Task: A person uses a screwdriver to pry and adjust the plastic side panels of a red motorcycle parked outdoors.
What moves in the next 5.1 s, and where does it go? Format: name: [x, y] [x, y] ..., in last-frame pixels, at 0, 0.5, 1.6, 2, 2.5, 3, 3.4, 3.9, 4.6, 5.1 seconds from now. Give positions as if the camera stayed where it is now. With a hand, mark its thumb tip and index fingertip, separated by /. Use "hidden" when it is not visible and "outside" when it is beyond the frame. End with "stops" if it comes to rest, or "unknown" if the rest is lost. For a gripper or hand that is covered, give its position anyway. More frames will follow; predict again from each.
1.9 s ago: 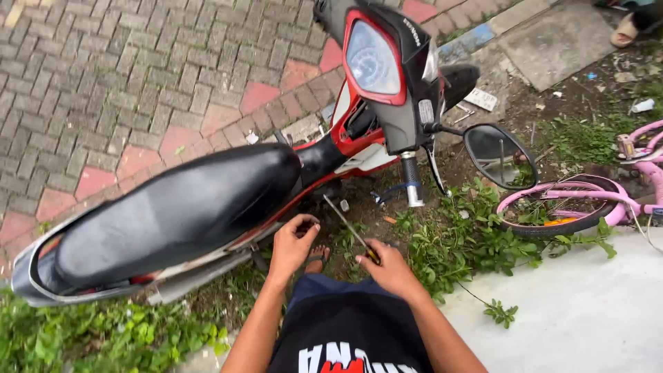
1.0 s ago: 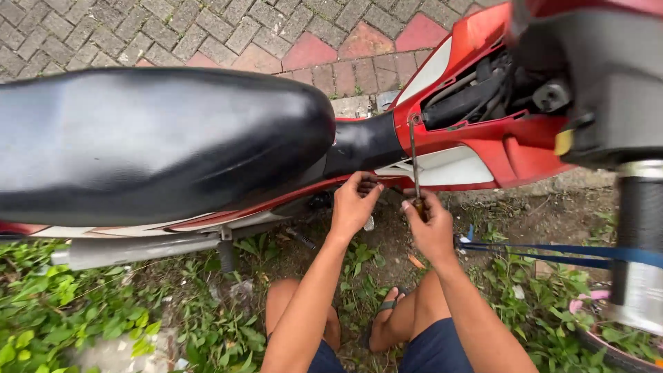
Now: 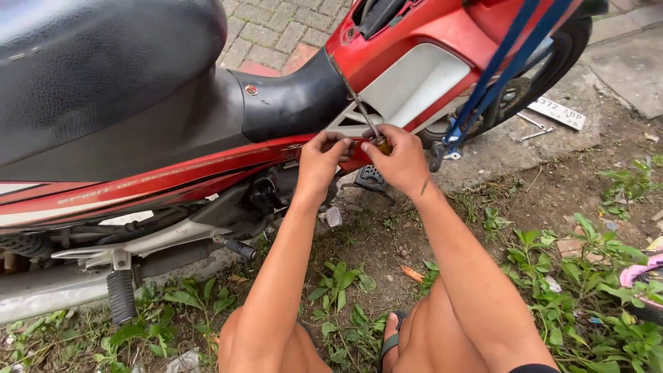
yellow-handled screwdriver: [363, 112] [363, 126] [356, 133] [355, 132] [489, 113] [461, 122] [465, 122] [426, 128] [392, 135] [390, 142]
left hand: [350, 141]/[349, 138] [364, 153]/[365, 151] [364, 158]/[366, 152] [363, 154]/[360, 149] [364, 158]/[361, 154] [366, 159]/[363, 155] [364, 160]/[361, 155] [352, 147]/[350, 142] [346, 105]/[348, 103] [350, 106]/[348, 100]
right hand: [364, 144]/[369, 131] [373, 160]/[372, 150] [368, 157]/[371, 152] [370, 155]/[370, 145] [470, 123]/[458, 115] [452, 125]/[440, 121] [455, 131]/[441, 126] [413, 131]/[407, 132] [405, 159]/[406, 154] [405, 164]/[406, 159]

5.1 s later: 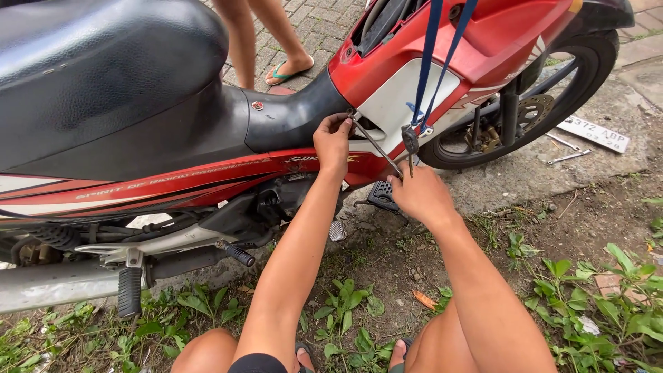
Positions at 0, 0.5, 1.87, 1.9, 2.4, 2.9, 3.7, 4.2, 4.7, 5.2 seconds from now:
left hand: [348, 120]/[347, 115] [346, 119]/[346, 113] [343, 116]/[348, 112] [343, 116]/[348, 112] [345, 119]/[348, 112] [344, 122]/[328, 86] [348, 119]/[334, 106] [347, 116]/[347, 116] stops
right hand: [397, 177]/[401, 173] [394, 176]/[400, 170] [388, 179]/[394, 177] [388, 179]/[393, 177] [390, 176]/[395, 170] [385, 177]/[392, 173] [384, 179]/[391, 177] [375, 181]/[386, 181] [384, 181]/[392, 180] [382, 181]/[389, 180]

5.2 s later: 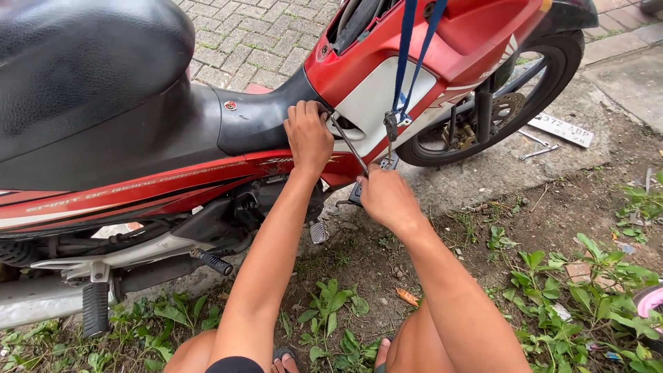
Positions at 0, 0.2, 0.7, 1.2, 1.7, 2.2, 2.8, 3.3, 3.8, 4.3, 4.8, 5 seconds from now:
yellow-handled screwdriver: [358, 159] [358, 157] [358, 160] [356, 157] [363, 157] [357, 154] [360, 152] [363, 153] [362, 154] [364, 152] [365, 143] [367, 143]
right hand: [362, 181]/[370, 179] [363, 182]/[370, 180] [362, 180]/[369, 180] [360, 178]/[367, 177] [368, 175]/[373, 175] [363, 175]/[368, 175] [365, 177]/[370, 181] [372, 173]/[378, 174] [363, 184]/[371, 185] [372, 179]/[376, 176] [373, 165]/[376, 166] [370, 168]/[373, 168]

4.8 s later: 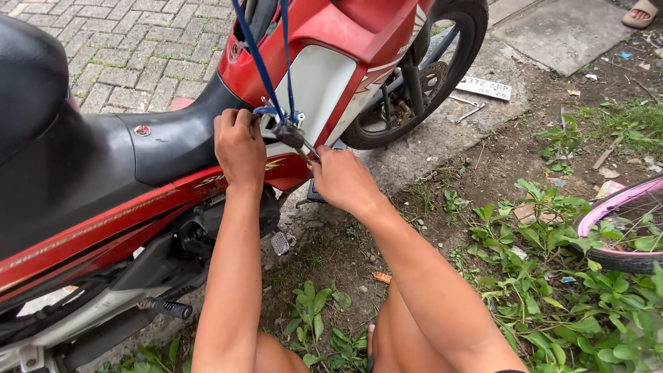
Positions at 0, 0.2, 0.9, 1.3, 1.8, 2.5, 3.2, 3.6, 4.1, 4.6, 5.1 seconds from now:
yellow-handled screwdriver: [302, 143] [304, 142] [360, 127] [364, 135] [348, 137] [351, 137] [347, 136] [345, 136] [343, 137] [334, 156] [301, 160]
right hand: [316, 165]/[321, 163] [313, 168]/[317, 167] [346, 129]/[345, 150] [359, 131]/[349, 142] [336, 132]/[329, 137] [340, 131]/[336, 139] [337, 132]/[329, 137] [332, 138]/[330, 142] [331, 133]/[330, 141] [321, 146]/[318, 156] [315, 186]/[315, 169]

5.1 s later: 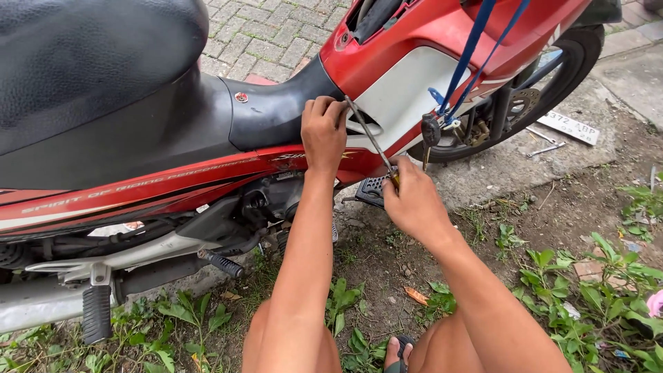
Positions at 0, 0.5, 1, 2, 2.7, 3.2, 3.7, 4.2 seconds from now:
yellow-handled screwdriver: [381, 153] [385, 157] [381, 153] [382, 152] [370, 155] [371, 155] [373, 158] [368, 162]
left hand: [345, 107]/[345, 109] [342, 103]/[339, 101] [342, 107]/[340, 105] [339, 107]/[340, 105] [337, 110]/[337, 104] [343, 137]/[337, 118] [351, 121]/[362, 115] [353, 120]/[360, 118]
right hand: [390, 182]/[391, 166] [402, 184]/[397, 165] [398, 181]/[393, 164] [401, 183]/[390, 164] [378, 174]/[381, 158] [379, 168]/[373, 159] [376, 169]/[367, 166] [367, 208]/[389, 178]

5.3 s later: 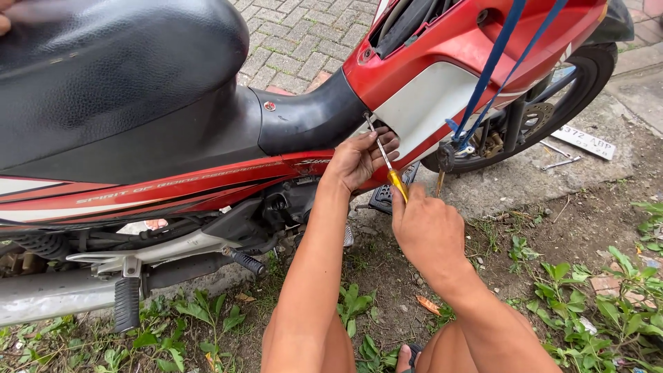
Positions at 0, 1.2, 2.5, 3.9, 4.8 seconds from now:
left hand: [377, 133]/[386, 129] [378, 151]/[396, 146] [381, 153]/[391, 148] [376, 150]/[386, 146] [376, 149]/[388, 145]
right hand: [394, 190]/[413, 203] [382, 202]/[411, 209] [382, 204]/[411, 211] [377, 203]/[404, 205] [374, 198]/[405, 210]

